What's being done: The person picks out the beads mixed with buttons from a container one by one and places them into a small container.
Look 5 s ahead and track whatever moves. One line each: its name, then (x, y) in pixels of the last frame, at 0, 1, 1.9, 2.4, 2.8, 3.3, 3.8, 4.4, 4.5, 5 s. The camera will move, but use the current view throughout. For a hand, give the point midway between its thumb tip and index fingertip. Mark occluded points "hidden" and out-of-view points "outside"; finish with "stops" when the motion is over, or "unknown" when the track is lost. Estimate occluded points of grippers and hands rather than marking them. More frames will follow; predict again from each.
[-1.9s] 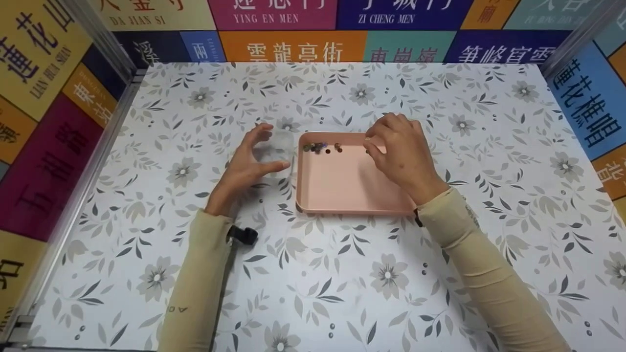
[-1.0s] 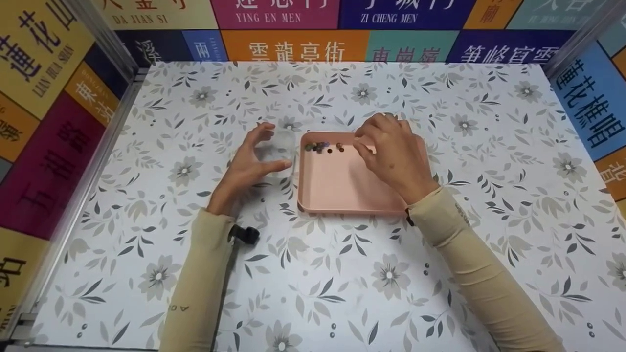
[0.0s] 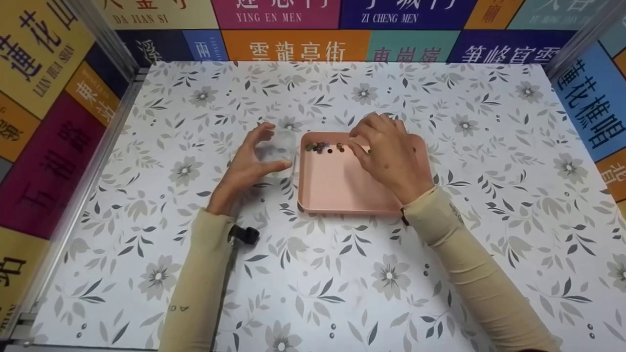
small pale bead: (348, 139) (336, 138) (320, 141) (316, 142) (312, 143) (307, 143) (303, 144) (297, 144) (295, 143) (289, 145)
right hand: (355, 136) (341, 137) (326, 140) (321, 141) (317, 140) (313, 143) (310, 142) (302, 143) (301, 143) (295, 144)

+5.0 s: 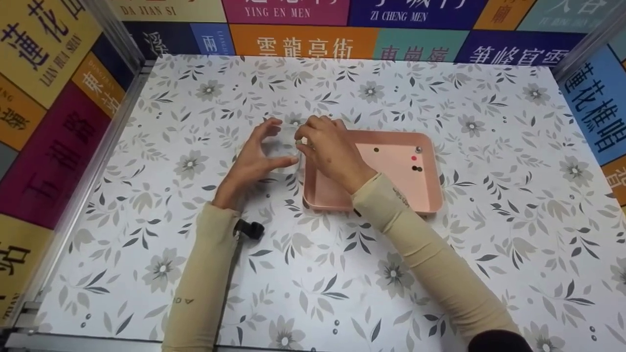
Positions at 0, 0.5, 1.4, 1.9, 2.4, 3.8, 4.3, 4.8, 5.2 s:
right hand: (302, 140) (299, 141) (299, 144) (299, 143) (307, 143) (348, 136) (363, 137) (380, 135) (385, 137)

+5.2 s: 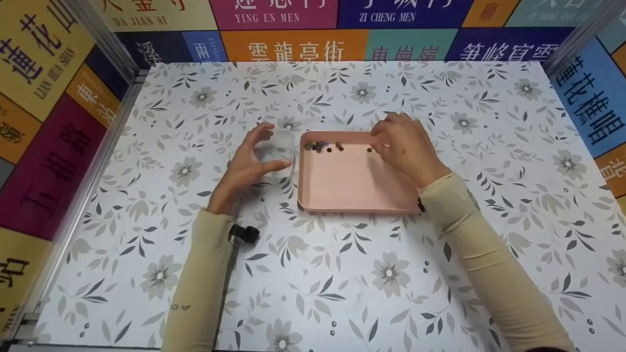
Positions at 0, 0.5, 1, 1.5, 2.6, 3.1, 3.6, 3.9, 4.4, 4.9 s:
shiny silver-gray bead: (411, 148) (411, 148) (411, 148) (411, 148) (411, 148) (411, 149) (410, 149) (409, 149) (404, 143) (398, 139)
right hand: (377, 137) (383, 138) (392, 139) (399, 140) (411, 144) (413, 148) (417, 147) (415, 148) (410, 141) (403, 136)

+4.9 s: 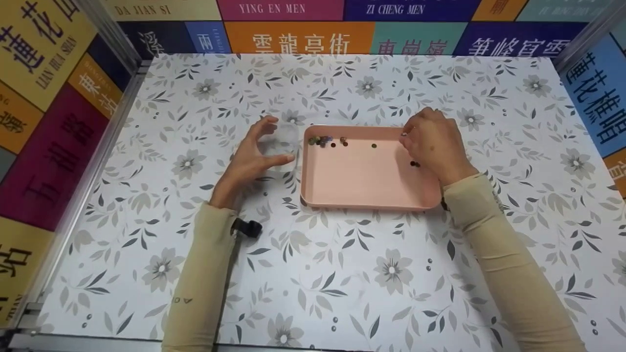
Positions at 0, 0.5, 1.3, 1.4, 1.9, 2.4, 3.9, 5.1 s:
shiny silver-gray bead: (404, 135) (397, 131) (383, 130) (381, 129) (371, 130) (357, 133) (338, 135) (329, 135)
right hand: (409, 132) (403, 129) (388, 127) (386, 127) (377, 128) (362, 131) (342, 133) (333, 133)

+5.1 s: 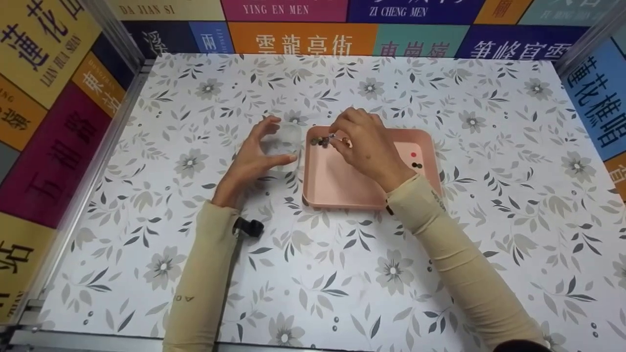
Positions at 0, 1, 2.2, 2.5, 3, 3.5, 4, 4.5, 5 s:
shiny silver-gray bead: (332, 135) (323, 137) (313, 139) (310, 139) (305, 140) (299, 142) (296, 143) (295, 143) hidden
right hand: (335, 133) (327, 135) (316, 138) (313, 138) (309, 140) (304, 140) stops

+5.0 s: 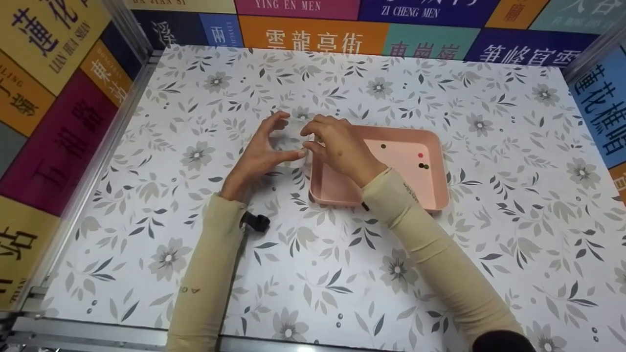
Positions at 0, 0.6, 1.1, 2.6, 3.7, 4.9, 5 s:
right hand: (308, 138) (311, 138) (318, 136) (359, 131) (359, 138) (358, 144) (359, 145)

